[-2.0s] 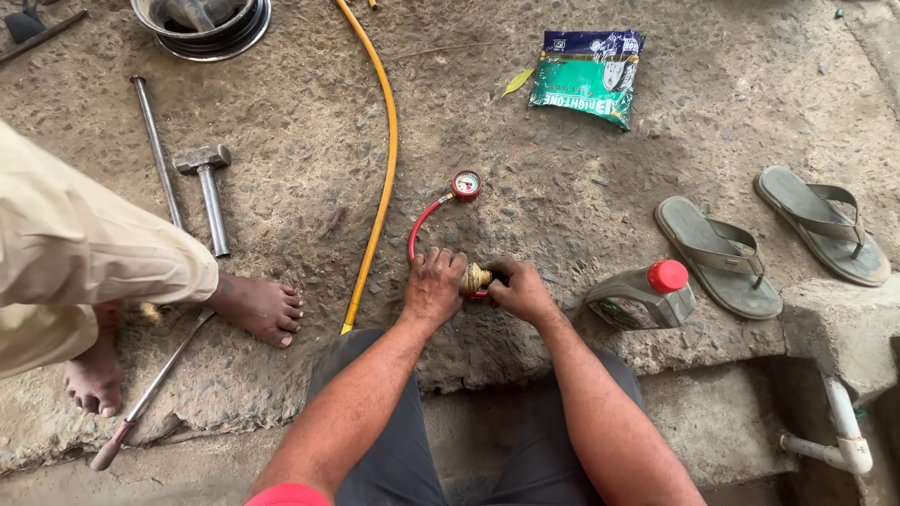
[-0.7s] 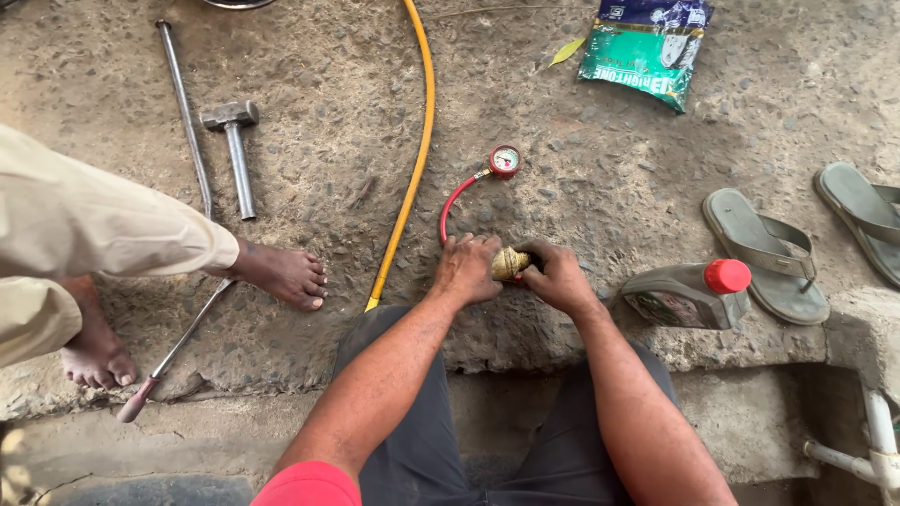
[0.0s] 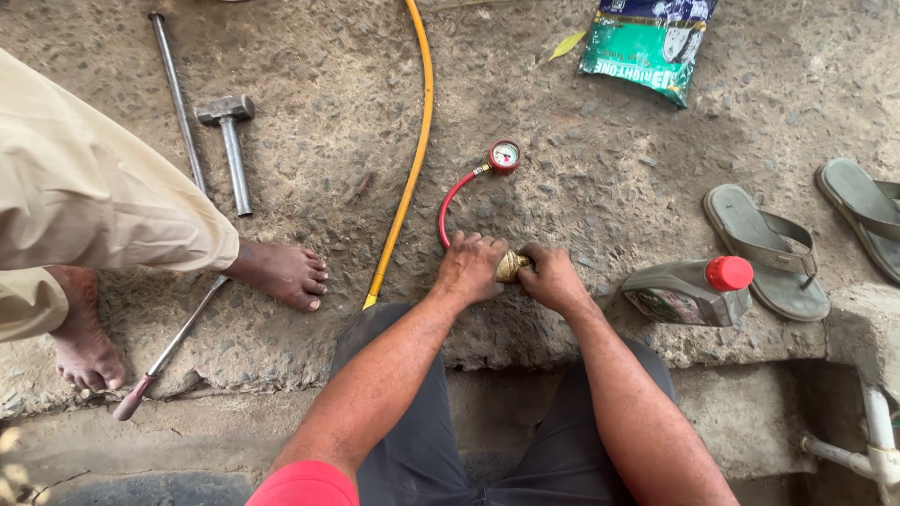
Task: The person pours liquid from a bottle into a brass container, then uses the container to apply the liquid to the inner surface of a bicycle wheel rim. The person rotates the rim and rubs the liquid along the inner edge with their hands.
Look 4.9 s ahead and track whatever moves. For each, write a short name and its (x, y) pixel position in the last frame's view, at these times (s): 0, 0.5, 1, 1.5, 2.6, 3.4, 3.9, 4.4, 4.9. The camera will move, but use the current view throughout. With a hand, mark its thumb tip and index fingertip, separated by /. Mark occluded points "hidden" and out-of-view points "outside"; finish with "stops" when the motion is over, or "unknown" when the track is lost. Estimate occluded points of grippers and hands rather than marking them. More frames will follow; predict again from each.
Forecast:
brass container: (506, 266) (510, 264) (504, 264) (504, 267) (504, 263) (497, 238) stops
small dark nozzle cap: (529, 261) (532, 261) (526, 263) (525, 264) (527, 260) (546, 224) stops
grey plastic oil bottle: (683, 294) (683, 294) (683, 294) (683, 294) (683, 294) (683, 294) (683, 294) (565, 252) (510, 237)
red bottle cap: (728, 273) (728, 273) (728, 273) (728, 273) (728, 273) (728, 273) (728, 273) (552, 220) (507, 195)
left hand: (499, 287)/(496, 256) (499, 285)/(497, 243) (495, 285)/(495, 247) (501, 288)/(498, 258) (501, 287)/(504, 247) (503, 265)/(499, 214) (510, 246)/(486, 179) (543, 256)/(546, 208) (527, 200)/(501, 179)
right hand: (524, 265)/(518, 255) (525, 264)/(520, 251) (520, 267)/(513, 251) (518, 267)/(511, 250) (517, 265)/(512, 241) (540, 241)/(546, 226) (690, 305)/(707, 317) (537, 282)/(589, 263) (486, 256)/(528, 232)

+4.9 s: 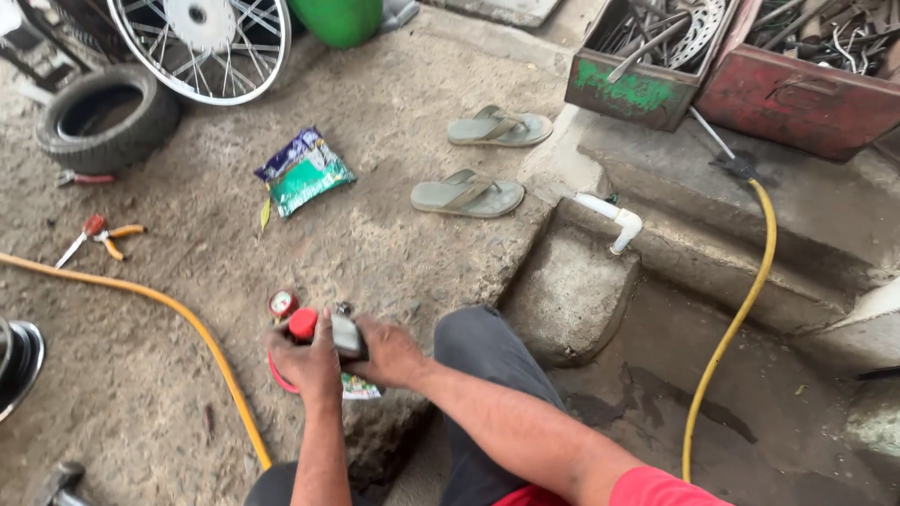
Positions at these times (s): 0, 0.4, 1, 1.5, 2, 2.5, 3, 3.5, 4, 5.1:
grey plastic oil bottle: (345, 342) (332, 346) (332, 342) (336, 348) (348, 339) (342, 344) (407, 266) (405, 276) (394, 271) (374, 235)
red bottle cap: (302, 325) (287, 341) (289, 331) (291, 335) (304, 323) (290, 332) (400, 334) (407, 338) stops
left hand: (327, 312)/(298, 319) (312, 325)/(287, 324) (308, 329)/(278, 321) (310, 334)/(279, 337) (326, 331)/(301, 315) (315, 324)/(289, 327) (402, 340)/(399, 318) (361, 351)/(300, 334) (372, 324)/(338, 316) (385, 307)/(349, 296)
right hand: (343, 369)/(353, 326) (341, 371)/(342, 318) (337, 371)/(341, 319) (342, 377)/(346, 323) (353, 374)/(359, 320) (352, 374)/(357, 317) (405, 289)/(434, 246) (407, 293)/(422, 253) (419, 286)/(403, 246) (413, 242)/(360, 245)

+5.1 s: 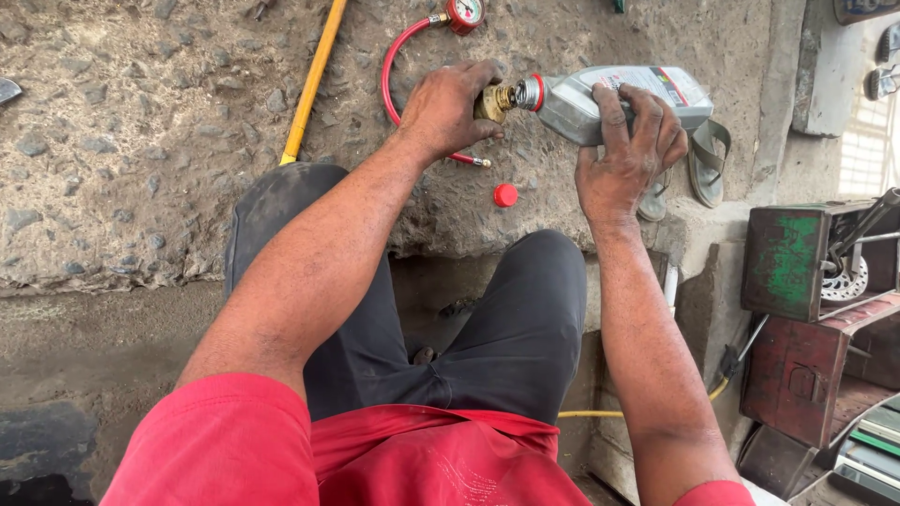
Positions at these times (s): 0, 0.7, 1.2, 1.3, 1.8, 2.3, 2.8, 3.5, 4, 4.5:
brass container: (492, 104) (490, 102) (490, 101) (491, 100) (494, 97) (495, 93) (492, 87) stops
grey plastic oil bottle: (619, 104) (626, 100) (632, 94) (633, 92) (641, 80) (659, 57) (670, 33) (668, 23) (653, 39) (647, 44)
left hand: (498, 136)/(492, 84) (500, 134)/(494, 85) (501, 132)/(496, 84) (501, 132)/(497, 83) (507, 131)/(498, 82) (511, 125)/(503, 77) (516, 119)/(503, 70) (514, 116)/(503, 66) (503, 117)/(498, 63) (504, 120)/(497, 51)
right hand: (600, 142)/(597, 89) (604, 142)/(595, 89) (613, 141)/(596, 85) (613, 141)/(595, 85) (622, 130)/(598, 87) (628, 115)/(593, 79) (622, 93)/(587, 69) (594, 81)/(555, 62) (565, 89)/(544, 71) (561, 89)/(540, 76)

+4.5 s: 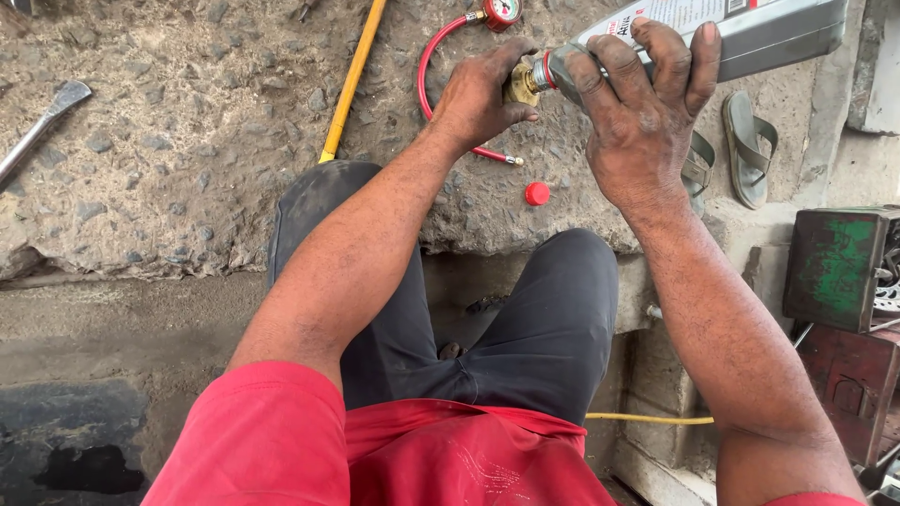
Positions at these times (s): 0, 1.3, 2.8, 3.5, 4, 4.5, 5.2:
brass container: (522, 84) (515, 87) hidden (489, 90) stops
grey plastic oil bottle: (692, 39) (681, 25) (593, 134) (593, 134) (576, 141) (552, 149) (625, 202)
red bottle cap: (537, 193) (537, 193) (537, 193) (588, 166) (625, 146) (597, 173) (660, 211)
right hand: (598, 87)/(578, 73) (577, 93)/(551, 61) (550, 180)/(574, 172) unknown

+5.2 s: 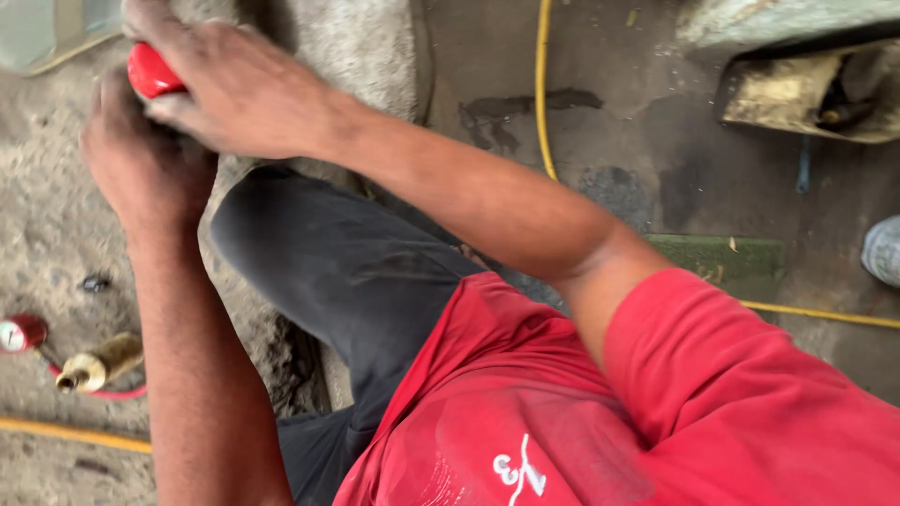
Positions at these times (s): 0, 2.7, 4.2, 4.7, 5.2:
grey plastic oil bottle: (172, 124) (611, 12) stops
red bottle cap: (155, 70) (531, 57) (531, 57) (531, 57) hidden
grimy grey oil bottle: hidden outside (180, 145) (151, 154) (143, 186)
dirty red bottle cap: hidden hidden (73, 241) (14, 51) (185, 168)
left hand: (186, 120)/(160, 94) (135, 333)/(127, 346) (217, 164)/(144, 157) (215, 173)/(130, 171) (210, 199)/(91, 191)
right hand: (146, 106)/(146, 13) outside (116, 244)/(45, 202) (104, 74)/(29, 53) (203, 191)/(86, 148)

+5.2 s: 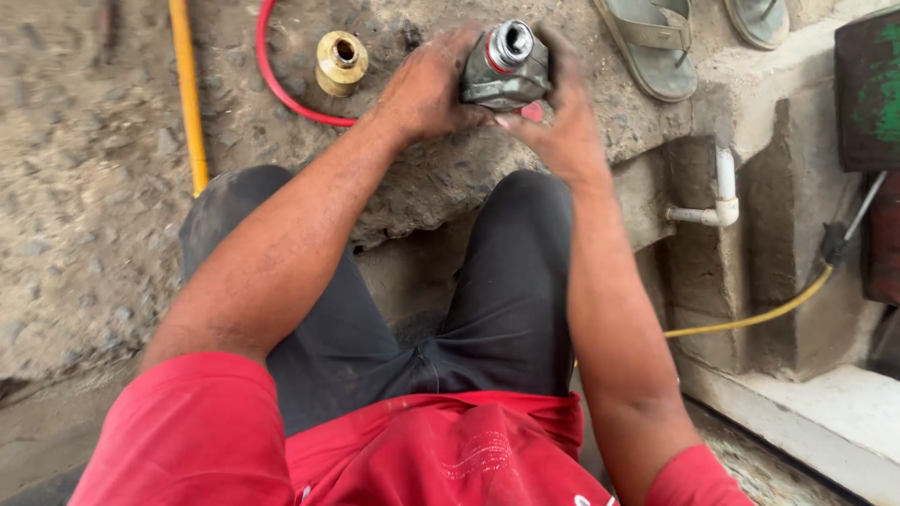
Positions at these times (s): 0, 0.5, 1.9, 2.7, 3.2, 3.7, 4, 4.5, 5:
brass container: (340, 63) (340, 63) (408, 51) (418, 52) (417, 52) (414, 54) stops
grimy grey oil bottle: (503, 70) (476, 69) (505, 61) (510, 58) (510, 58) (508, 60) stops
left hand: (491, 124)/(491, 20) (368, 77)/outside (442, 74)/(423, 25) (452, 74)/(433, 26) (453, 72)/(434, 26) (451, 76)/(431, 31) (445, 78)/(427, 34) stops
right hand: (502, 121)/(546, 33) (456, 100)/(518, 34) (525, 91)/(530, 34) (546, 98)/(536, 29) (547, 97)/(534, 30) (547, 92)/(533, 30) (539, 97)/(526, 34) stops

